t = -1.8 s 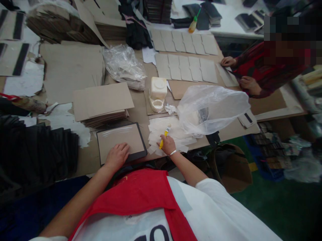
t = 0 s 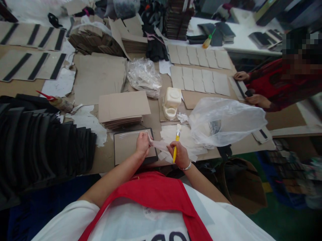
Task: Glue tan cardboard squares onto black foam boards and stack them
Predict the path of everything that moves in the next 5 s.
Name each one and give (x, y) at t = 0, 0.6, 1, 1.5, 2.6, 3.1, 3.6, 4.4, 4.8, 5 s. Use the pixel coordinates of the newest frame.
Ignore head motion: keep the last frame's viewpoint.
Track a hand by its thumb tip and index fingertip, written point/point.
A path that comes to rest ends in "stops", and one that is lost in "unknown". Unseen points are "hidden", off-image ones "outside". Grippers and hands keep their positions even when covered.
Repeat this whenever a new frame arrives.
yellow-handled glue brush: (177, 143) (195, 147) (209, 148) (204, 151) (170, 157) (149, 154) (148, 152) (157, 132) (154, 128) (152, 127)
translucent white strip: (160, 145) (174, 148) (186, 153) (179, 158) (149, 171) (139, 168) (137, 164) (132, 143) (131, 135) (131, 135)
left hand: (148, 131)/(148, 135) (160, 136)/(157, 139) (175, 152)/(173, 154) (163, 145)/(169, 151) (133, 176)/(131, 184) unknown
right hand: (168, 147)/(170, 147) (186, 150)/(187, 150) (198, 151)/(200, 151) (194, 153)/(196, 152) (163, 163)/(164, 161) (143, 166)/(144, 163) (141, 165)/(143, 159) (149, 137)/(152, 134) (146, 131)/(149, 129) (145, 131)/(148, 129)

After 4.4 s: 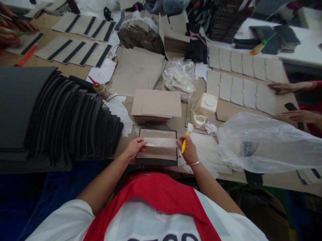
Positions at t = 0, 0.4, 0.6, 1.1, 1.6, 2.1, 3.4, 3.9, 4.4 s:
yellow-handled glue brush: (187, 138) (181, 132) (179, 131) (179, 131) (185, 132) (176, 140) (180, 138) (184, 139) (193, 141)
translucent white strip: (160, 143) (157, 134) (157, 134) (156, 133) (160, 134) stops
black foam board: hidden hidden hidden hidden hidden (22, 106) (3, 105) outside (121, 134)
left hand: (149, 142)/(146, 144) (144, 132)/(142, 137) (143, 132)/(142, 136) (143, 132)/(142, 136) (149, 134)/(149, 128) (151, 147)/(147, 134) outside outside (82, 158)/(75, 145)
right hand: (178, 141)/(180, 139) (173, 134)/(175, 132) (171, 133)/(174, 131) (171, 133)/(174, 131) (175, 134)/(177, 131) (172, 145)/(169, 141) (167, 145)/(169, 137) (170, 143)/(171, 137) (186, 141)/(186, 137)

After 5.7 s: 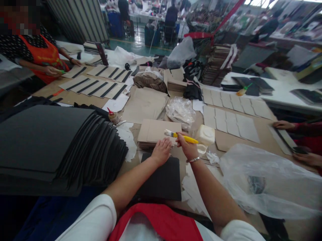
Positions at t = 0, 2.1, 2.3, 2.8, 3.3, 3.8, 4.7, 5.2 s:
yellow-handled glue brush: (180, 137) (192, 156) (196, 161) (194, 172) (188, 174) (185, 171) stops
tan cardboard square: (159, 132) (172, 137) (171, 147) (163, 166) (159, 174) stops
left hand: (170, 154)/(171, 142) (161, 144)/(155, 147) (160, 154)/(152, 154) (150, 173)/(142, 167) (140, 180)/(139, 185) stops
right hand: (179, 133)/(177, 133) (183, 154)/(184, 153) (185, 158)/(191, 157) (184, 172)/(189, 171) (179, 175)/(183, 174) (177, 172)/(180, 172) (176, 172)/(178, 171) (174, 171)/(177, 170)

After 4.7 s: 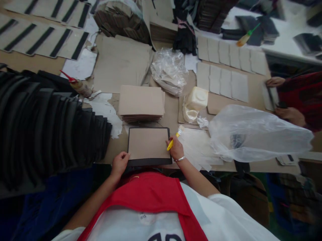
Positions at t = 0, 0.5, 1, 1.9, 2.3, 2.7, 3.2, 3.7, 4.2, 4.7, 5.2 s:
yellow-handled glue brush: (175, 138) (175, 138) (177, 138) (164, 139) (172, 133) (149, 131) (182, 142) (203, 144) (204, 142) (196, 141) (196, 141)
translucent white strip: hidden hidden hidden hidden hidden hidden hidden hidden hidden (192, 148) (188, 142)
left hand: (131, 153)/(130, 159) (130, 153)/(130, 158) (132, 153)/(129, 159) (145, 153)/(148, 148) (151, 154)/(150, 142) (150, 156)/(151, 145) (151, 155)/(152, 146) (152, 155)/(151, 145) (152, 155)/(152, 145) (152, 153)/(151, 143) (184, 136)/(181, 137)
right hand: (168, 141)/(171, 140) (167, 140)/(169, 139) (169, 141)/(171, 140) (149, 144)/(148, 139) (166, 135)/(165, 130) (146, 129)/(146, 130) (183, 142)/(181, 139) (201, 148)/(199, 144) (201, 146)/(198, 143) (194, 145)/(191, 142) (192, 145)/(189, 142)

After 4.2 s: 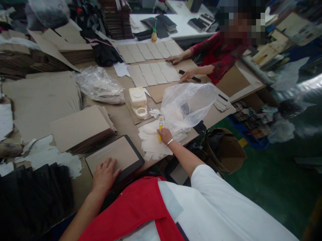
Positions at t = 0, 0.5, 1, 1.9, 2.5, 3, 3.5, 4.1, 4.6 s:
yellow-handled glue brush: (160, 129) (155, 131) (150, 133) (128, 134) (124, 133) (119, 143) (121, 138) (75, 161) (60, 168)
translucent white strip: hidden (154, 139) (141, 138) (104, 151) (104, 150) (102, 152) stops
left hand: (118, 168)/(115, 160) (116, 167)/(111, 159) (135, 135)/(135, 137) (88, 164)/(92, 165) (89, 159)/(91, 163) (112, 162)/(106, 151) outside unknown
right hand: (159, 133)/(158, 131) (154, 135)/(152, 134) (148, 138)/(146, 137) (122, 141)/(124, 136) (120, 140)/(121, 136) (118, 150)/(115, 149) (114, 150)/(112, 142) (71, 179)/(65, 171) (46, 188)/(45, 177)

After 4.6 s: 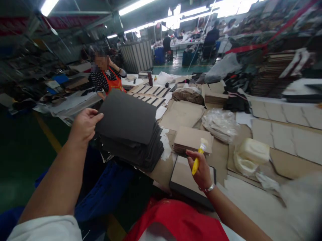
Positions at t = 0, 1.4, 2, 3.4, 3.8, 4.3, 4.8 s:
yellow-handled glue brush: (199, 156) (212, 141) (200, 127) (229, 161) (246, 184) (223, 180) (219, 180)
tan cardboard square: (193, 139) (193, 139) (193, 139) (199, 140) (204, 170) (192, 175) (190, 175)
right hand: (188, 158)/(189, 153) (212, 138)/(208, 140) (197, 124)/(196, 127) (219, 157)/(222, 157) (233, 182)/(238, 182) (214, 179)/(215, 180) (212, 180)/(212, 180)

